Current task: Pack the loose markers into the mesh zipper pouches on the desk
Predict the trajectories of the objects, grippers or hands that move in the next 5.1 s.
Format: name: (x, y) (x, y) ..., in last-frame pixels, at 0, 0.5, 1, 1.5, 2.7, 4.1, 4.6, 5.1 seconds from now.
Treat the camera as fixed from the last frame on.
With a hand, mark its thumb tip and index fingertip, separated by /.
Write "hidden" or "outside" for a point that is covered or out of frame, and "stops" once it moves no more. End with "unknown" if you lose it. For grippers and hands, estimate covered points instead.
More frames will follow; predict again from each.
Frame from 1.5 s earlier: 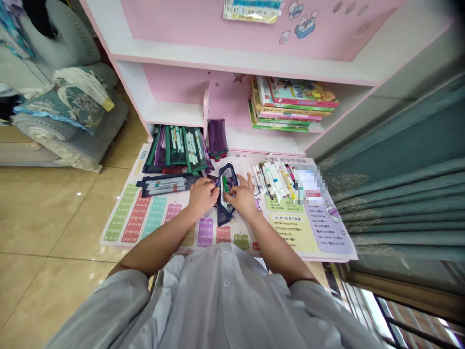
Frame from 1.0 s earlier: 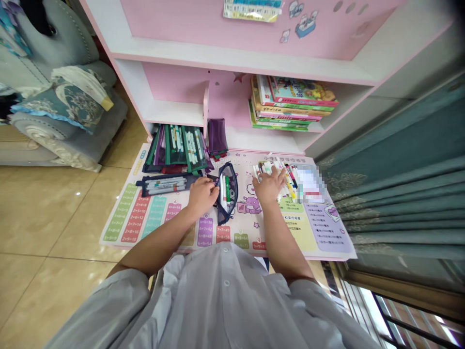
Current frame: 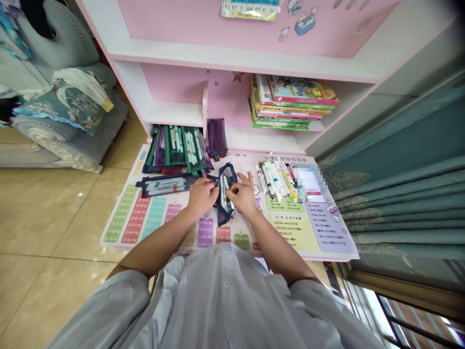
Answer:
white marker with pink tip: hidden hidden hidden (248, 174) (226, 188) hidden hidden hidden
white marker: hidden hidden hidden hidden (255, 173) (226, 189) stops
right hand: (229, 191)/(230, 194) (227, 185)/(230, 190) (256, 180)/(261, 182) (248, 182)/(248, 185) (255, 182)/(258, 183) (226, 192)/(228, 195) (249, 180)/(252, 179) (252, 183)/(256, 183)

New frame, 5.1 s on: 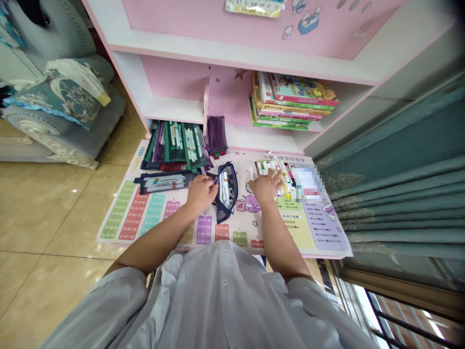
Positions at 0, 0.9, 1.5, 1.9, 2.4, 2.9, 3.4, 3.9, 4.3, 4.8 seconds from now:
navy mesh zipper pouch: (226, 192) (224, 192) (224, 191) (221, 191) (218, 196) (217, 191) (227, 187) (229, 186) stops
white marker: (252, 179) (226, 187) (226, 186) hidden hidden hidden hidden hidden hidden hidden
left hand: (215, 185)/(215, 191) (215, 185)/(214, 190) (213, 184)/(213, 188) (212, 183)/(212, 186) (219, 191)/(220, 194) (200, 195)/(199, 189) (202, 196)/(203, 194) stops
right hand: (251, 182)/(255, 182) (231, 185)/(228, 188) (239, 191)/(234, 186) (233, 188)/(232, 189) (227, 192)/(225, 195) (235, 188)/(232, 190) (207, 197)/(207, 190) (209, 189)/(204, 189) (204, 191)/(199, 189) (204, 190)/(204, 192)

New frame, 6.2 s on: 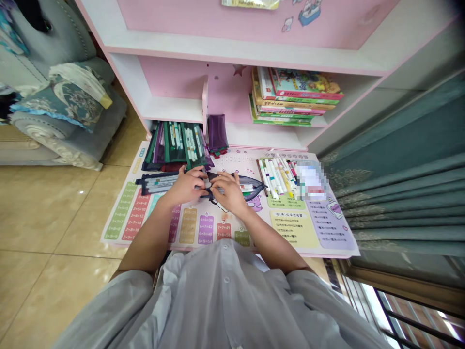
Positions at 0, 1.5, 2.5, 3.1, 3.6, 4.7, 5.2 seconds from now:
navy mesh zipper pouch: (233, 187) (231, 186) (228, 187) (226, 188) stops
left hand: (207, 193)/(203, 195) (205, 191)/(199, 194) (204, 190)/(199, 193) (203, 190)/(198, 193) (203, 190)/(197, 193) (201, 189)/(195, 192) (199, 188)/(194, 191)
right hand: (212, 188)/(212, 193) (219, 187)/(220, 193) (223, 186)/(223, 192) (226, 186)/(225, 191) (228, 185)/(229, 191) (235, 182)/(236, 188) (237, 180)/(238, 186)

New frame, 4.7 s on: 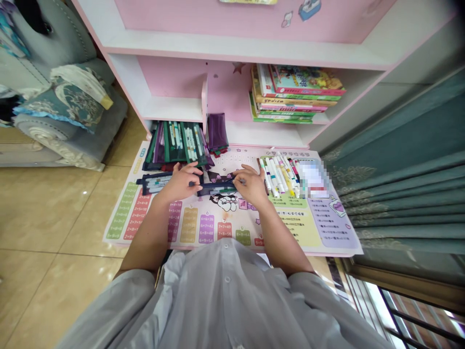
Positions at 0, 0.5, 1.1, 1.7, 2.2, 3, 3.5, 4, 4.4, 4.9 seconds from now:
right hand: (236, 181)/(237, 187) (237, 179)/(238, 185) (240, 178)/(241, 185) (244, 177)/(245, 184) (246, 176)/(247, 183) (249, 175)/(248, 181) (249, 174)/(249, 180) unknown

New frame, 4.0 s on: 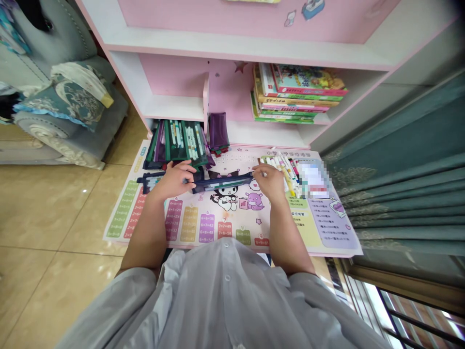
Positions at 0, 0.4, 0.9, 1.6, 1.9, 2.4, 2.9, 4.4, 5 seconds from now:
navy mesh zipper pouch: (222, 181) (221, 181) (222, 181) (229, 180) (218, 185) (174, 192) (174, 192) (166, 194) (166, 194)
purple mesh zipper pouch: (219, 130) (219, 130) (219, 130) (219, 130) (219, 130) (219, 130) (219, 130) (216, 131) (244, 138)
left hand: (195, 186)/(189, 188) (194, 185)/(189, 188) (194, 185)/(188, 188) (212, 188)/(213, 187) (203, 184)/(200, 189) (156, 187)/(153, 191) (155, 186)/(153, 184) (211, 168)/(212, 161) (214, 164)/(208, 149)

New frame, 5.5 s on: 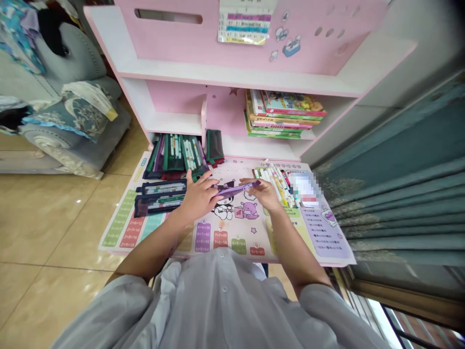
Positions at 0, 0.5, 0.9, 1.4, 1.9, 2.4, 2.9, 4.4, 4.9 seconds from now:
purple mesh zipper pouch: (234, 190) (236, 200) (223, 204) (222, 203) (222, 204) (221, 204) (220, 204) (226, 203) (230, 201)
left hand: (222, 195)/(220, 198) (228, 201)/(228, 204) (247, 206)/(245, 199) (247, 197)/(246, 202) (242, 199)/(242, 203) (239, 200)/(241, 205) (237, 201)/(239, 206) (229, 198)/(231, 204) (225, 197)/(226, 203)
right hand: (245, 189)/(244, 185) (254, 197)/(250, 193) (249, 201)/(246, 199) (248, 201)/(246, 200) (246, 203)/(245, 202) (245, 204)/(244, 203) (244, 204)/(244, 204) (248, 201)/(248, 200) (249, 200)/(250, 198)

